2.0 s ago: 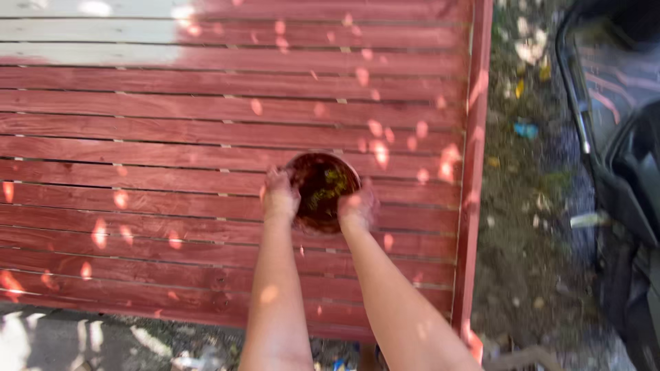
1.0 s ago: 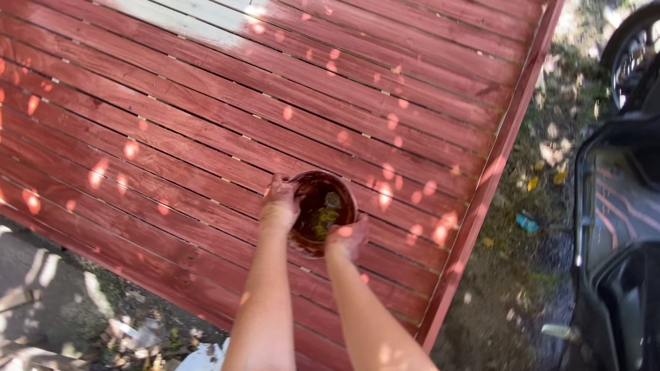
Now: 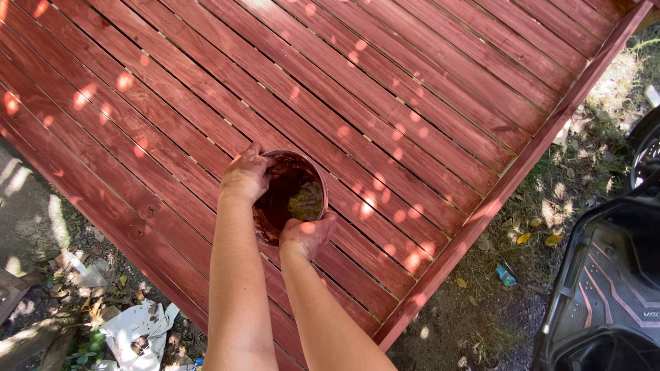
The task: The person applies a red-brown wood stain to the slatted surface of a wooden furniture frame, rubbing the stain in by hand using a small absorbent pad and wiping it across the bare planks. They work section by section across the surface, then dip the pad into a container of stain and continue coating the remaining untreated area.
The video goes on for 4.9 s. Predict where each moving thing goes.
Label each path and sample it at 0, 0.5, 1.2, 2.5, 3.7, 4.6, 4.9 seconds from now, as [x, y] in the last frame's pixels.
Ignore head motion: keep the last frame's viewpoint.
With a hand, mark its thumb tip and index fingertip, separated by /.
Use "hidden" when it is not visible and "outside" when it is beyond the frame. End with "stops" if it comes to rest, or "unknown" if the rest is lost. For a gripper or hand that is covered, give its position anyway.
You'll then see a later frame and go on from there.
round container of red-brown stain: [289, 196] [298, 200] [304, 216] [420, 115] [423, 123] [445, 134] [455, 123]
left hand: [258, 185]/[270, 167] [266, 193]/[270, 174] [285, 208]/[272, 204] [399, 122]/[387, 116] [397, 121]/[385, 120] [410, 135]/[394, 128] [423, 121]/[421, 128]
right hand: [296, 226]/[318, 217] [320, 210]/[333, 196] [327, 193]/[335, 192] [447, 96]/[451, 85] [456, 111]/[453, 94] [470, 115]/[467, 112] [484, 107]/[475, 99]

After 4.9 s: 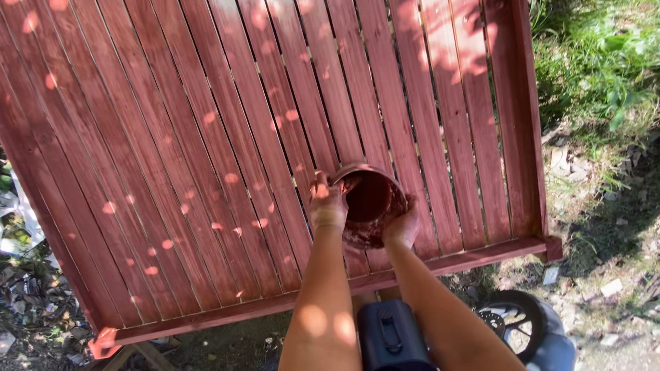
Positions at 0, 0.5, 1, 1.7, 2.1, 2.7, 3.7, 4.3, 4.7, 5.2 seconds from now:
round container of red-brown stain: [366, 205] [367, 197] [353, 192] [360, 192] [359, 185] [373, 156] [377, 183] [398, 196] [389, 208] [361, 115]
left hand: [340, 188]/[337, 191] [338, 178]/[332, 178] [323, 185]/[325, 171] [328, 190]/[333, 173] [326, 172]/[324, 171] [350, 185]/[338, 185] [368, 206]/[358, 208] [397, 216]/[387, 227] [386, 221]/[378, 232] [356, 134]/[352, 144]
right hand: [400, 207]/[400, 196] [409, 190]/[400, 184] [393, 187]/[387, 177] [409, 183]/[393, 174] [396, 167]/[391, 163] [377, 142]/[367, 123] [381, 157]/[366, 150] [396, 166]/[378, 161] [383, 176]/[364, 161] [349, 91]/[338, 73]

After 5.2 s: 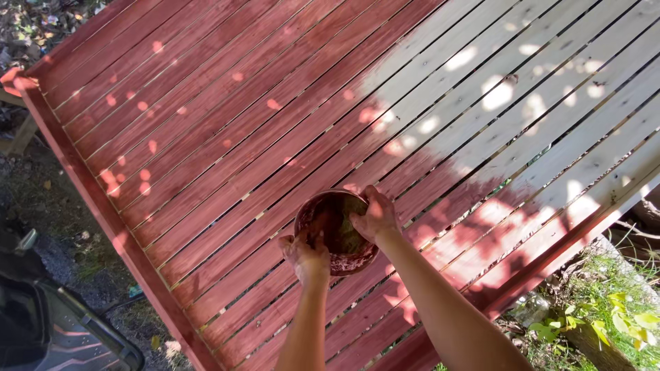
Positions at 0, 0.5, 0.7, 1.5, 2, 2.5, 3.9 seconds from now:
round container of red-brown stain: [337, 232] [351, 231] [354, 232] [351, 250] [354, 254] [356, 251] [348, 241]
left hand: [319, 235]/[309, 235] [332, 233]/[322, 233] [335, 237]/[324, 236] [332, 256]/[322, 257] [332, 259]/[323, 252] [333, 256]/[325, 250] [324, 248]/[315, 252]
right hand: [352, 212]/[363, 196] [375, 211]/[375, 199] [380, 217]/[379, 196] [378, 232]/[376, 218] [382, 219]/[376, 224] [385, 215]/[377, 222] [378, 202]/[369, 210]

